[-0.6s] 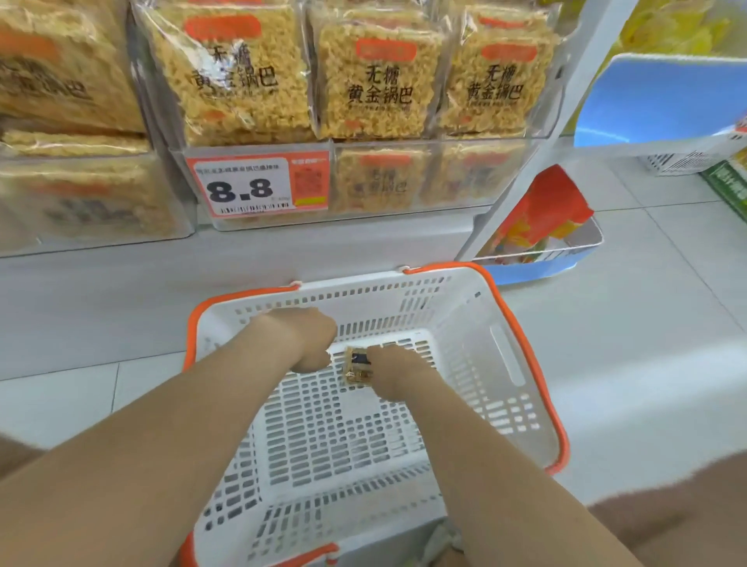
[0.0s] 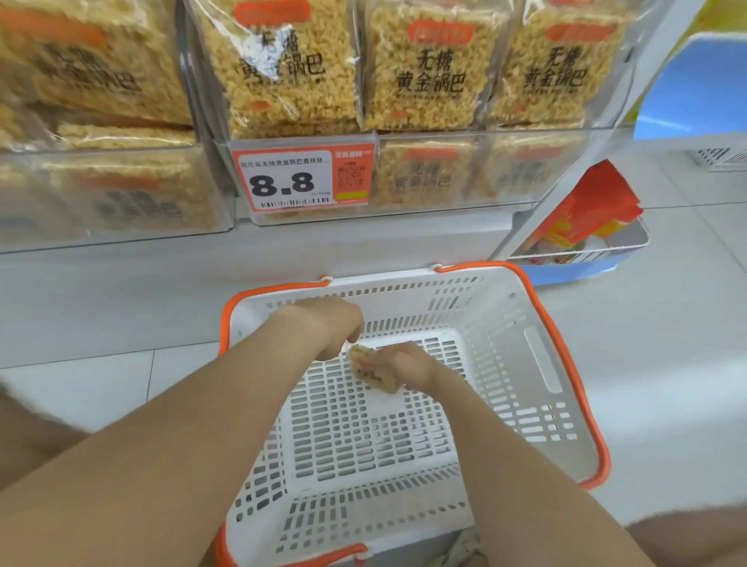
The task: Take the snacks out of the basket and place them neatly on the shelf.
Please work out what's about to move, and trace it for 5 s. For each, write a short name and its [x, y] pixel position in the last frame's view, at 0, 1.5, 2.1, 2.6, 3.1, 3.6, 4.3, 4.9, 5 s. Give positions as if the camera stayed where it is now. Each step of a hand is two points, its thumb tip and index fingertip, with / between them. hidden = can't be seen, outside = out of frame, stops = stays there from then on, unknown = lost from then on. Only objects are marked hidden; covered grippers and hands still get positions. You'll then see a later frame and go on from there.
golden rice cracker packet: [373, 368] [316, 41] [287, 66] [294, 44] hidden hidden [292, 31] stops
clear plastic bin of rice crackers: [403, 173] [403, 173] [403, 173] [403, 173] [403, 173] [403, 173] [412, 157] [402, 143] [404, 141]
left hand: [322, 335]/[357, 330] [199, 9]/outside outside [311, 8]/outside [410, 18]/outside [403, 65]/[372, 67] [383, 114]/[350, 165] [385, 185]/[348, 163] [381, 194]/[349, 166]
right hand: [364, 358]/[376, 375] outside [270, 52]/outside outside outside [503, 59]/[499, 46] [424, 127]/[428, 133] [416, 110]/[417, 113] [418, 114]/[420, 115]

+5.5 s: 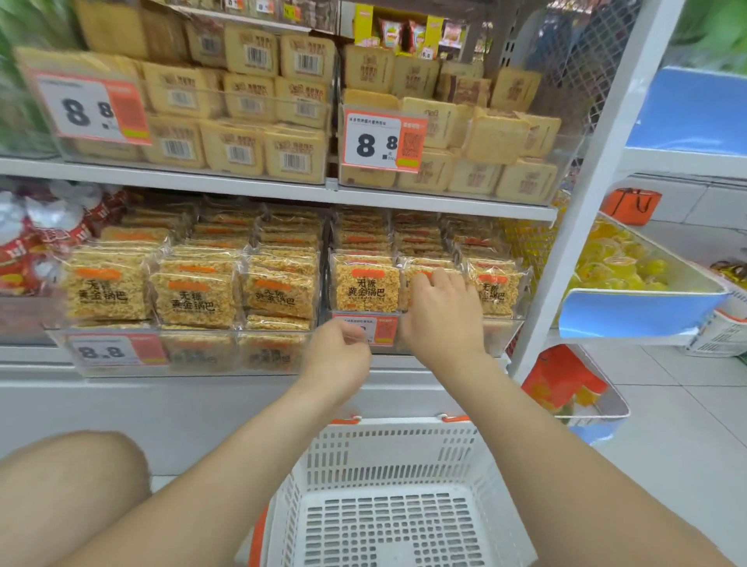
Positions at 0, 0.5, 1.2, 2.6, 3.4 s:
clear plastic bin of rice crackers: [189, 350] [189, 350] [189, 350] [183, 342] [196, 324]
left hand: [357, 344]/[366, 328] [221, 298]/[197, 248] [199, 264]/[169, 219] [175, 319]/[164, 323] [175, 306]/[170, 310]
right hand: [418, 313]/[420, 302] [254, 301]/[264, 250] [247, 256]/[262, 246] [236, 323]/[251, 326] [238, 304]/[252, 307]

